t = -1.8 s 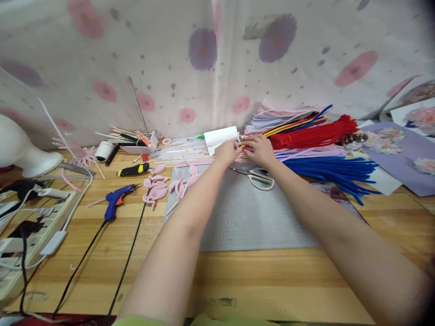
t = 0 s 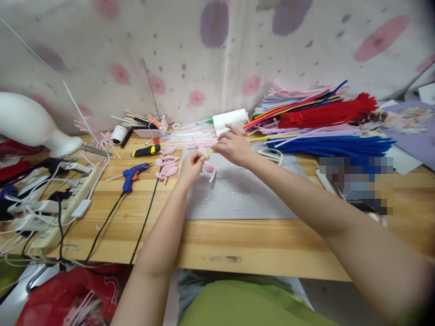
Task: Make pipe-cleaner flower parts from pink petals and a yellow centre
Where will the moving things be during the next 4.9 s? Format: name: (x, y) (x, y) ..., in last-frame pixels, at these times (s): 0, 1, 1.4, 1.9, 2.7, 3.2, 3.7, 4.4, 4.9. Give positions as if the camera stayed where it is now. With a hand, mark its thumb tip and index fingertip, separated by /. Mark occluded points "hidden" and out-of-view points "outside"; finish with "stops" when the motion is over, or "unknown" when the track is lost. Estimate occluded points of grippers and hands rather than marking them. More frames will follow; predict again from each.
yellow pipe cleaner: (250, 140) (277, 139) (277, 144) (255, 202) (268, 169) (269, 164) (240, 212) (270, 180) (264, 173)
left hand: (204, 158)/(204, 161) (226, 184)/(224, 182) (229, 180)/(223, 184) (212, 158)/(218, 164) (219, 174)/(217, 173) (221, 170)/(217, 172) unknown
right hand: (216, 151)/(210, 149) (228, 171)/(229, 174) (229, 165)/(228, 167) (222, 170)/(222, 173) (232, 170)/(231, 174) (231, 165)/(232, 167) (218, 175)/(219, 179) (233, 177)/(235, 182) (231, 169)/(230, 172)

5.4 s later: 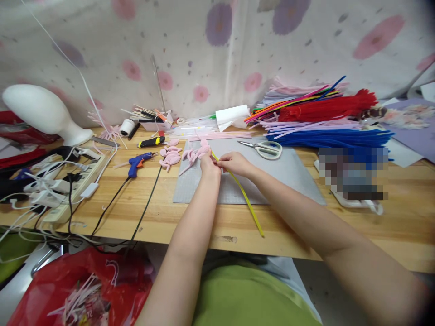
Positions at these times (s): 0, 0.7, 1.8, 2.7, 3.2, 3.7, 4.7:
yellow pipe cleaner: (241, 187) (263, 155) (225, 161) (259, 155) (245, 179) (237, 156) (224, 163)
right hand: (218, 164)/(220, 170) (234, 163)/(239, 166) (219, 157)/(217, 162) (233, 156)/(240, 159) (222, 160)/(222, 166) (235, 159)/(238, 162) (223, 164)/(222, 169)

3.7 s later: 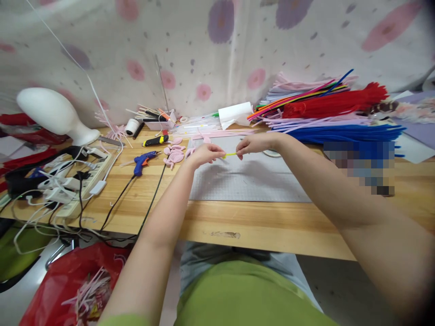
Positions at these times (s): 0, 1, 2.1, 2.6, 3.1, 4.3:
yellow pipe cleaner: (239, 153) (227, 160) (249, 153) (227, 158) (237, 158) (226, 159)
left hand: (227, 157)/(224, 156) (217, 147)/(218, 152) (225, 150)/(222, 153) (218, 147)/(218, 151) (223, 154)/(221, 157) (215, 148)/(213, 153)
right hand: (238, 156)/(241, 159) (225, 161)/(224, 167) (231, 155)/(235, 161) (224, 159)/(225, 164) (234, 161)/(234, 162) (224, 161)/(225, 166)

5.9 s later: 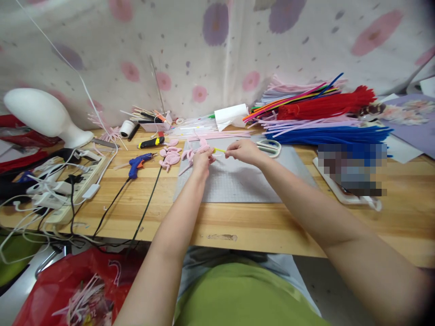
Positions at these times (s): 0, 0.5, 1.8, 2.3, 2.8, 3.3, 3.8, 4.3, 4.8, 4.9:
yellow pipe cleaner: (226, 152) (217, 161) (228, 161) (226, 151) (229, 150) (233, 147) (225, 154) (245, 165) stops
left hand: (214, 147)/(213, 149) (206, 145)/(207, 153) (224, 173)/(220, 174) (216, 152)/(213, 157) (214, 152)/(212, 155) (218, 156)/(216, 161) (220, 148)/(221, 155) (223, 159)/(221, 162) (219, 160)/(220, 161) (218, 160)/(218, 162)
right hand: (225, 154)/(225, 158) (218, 163)/(217, 168) (227, 159)/(235, 164) (224, 150)/(230, 157) (230, 148)/(234, 155) (233, 148)/(237, 153) (224, 153)/(224, 157) (223, 157)/(222, 159) stops

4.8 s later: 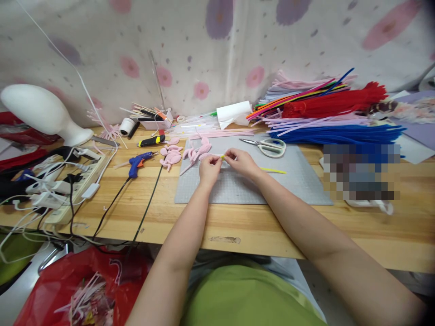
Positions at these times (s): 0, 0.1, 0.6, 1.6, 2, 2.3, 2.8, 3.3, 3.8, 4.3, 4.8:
yellow pipe cleaner: (249, 165) (249, 165) (249, 166) (250, 165) (250, 163) (242, 163) (236, 165) (234, 163) (231, 157) (225, 160) (217, 162)
left hand: (222, 159)/(222, 160) (221, 160)/(221, 161) (221, 157)/(222, 159) (222, 157)/(223, 159) (224, 157)/(224, 160) (216, 153)/(216, 158) (211, 146)/(215, 152) (234, 172)/(232, 174) (227, 159)/(223, 164) (213, 149)/(210, 156) (205, 148)/(206, 155)
right hand: (225, 157)/(224, 159) (224, 158)/(224, 160) (224, 159)/(224, 160) (224, 159)/(224, 161) (227, 159)/(226, 161) (222, 160)/(223, 163) (218, 160)/(218, 164) (233, 164)/(235, 165) (231, 157)/(233, 159) (226, 160)/(225, 164) (214, 163)/(212, 163)

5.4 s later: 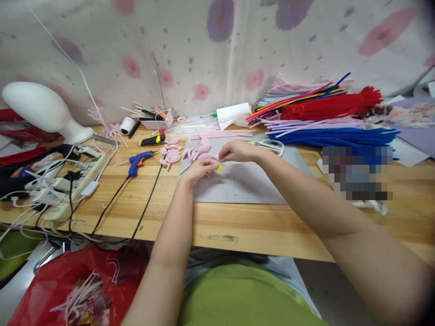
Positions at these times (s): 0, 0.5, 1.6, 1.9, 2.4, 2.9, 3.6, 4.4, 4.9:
yellow pipe cleaner: (231, 151) (233, 150) (218, 159) (211, 161) (207, 160) (219, 178) (216, 172) (235, 142) (219, 162)
left hand: (220, 165)/(217, 168) (224, 172)/(219, 174) (210, 148)/(208, 155) (206, 148)/(206, 155) (206, 147)/(207, 154) (225, 160)/(224, 161) (231, 164)/(227, 165) (220, 155)/(216, 158) (204, 151)/(202, 155)
right hand: (222, 162)/(221, 163) (221, 165)/(219, 167) (220, 162)/(219, 164) (214, 166)/(212, 165) (210, 173)/(208, 171) (226, 156)/(221, 157) (225, 161)/(223, 162) (239, 135)/(244, 139) (228, 162)/(232, 163)

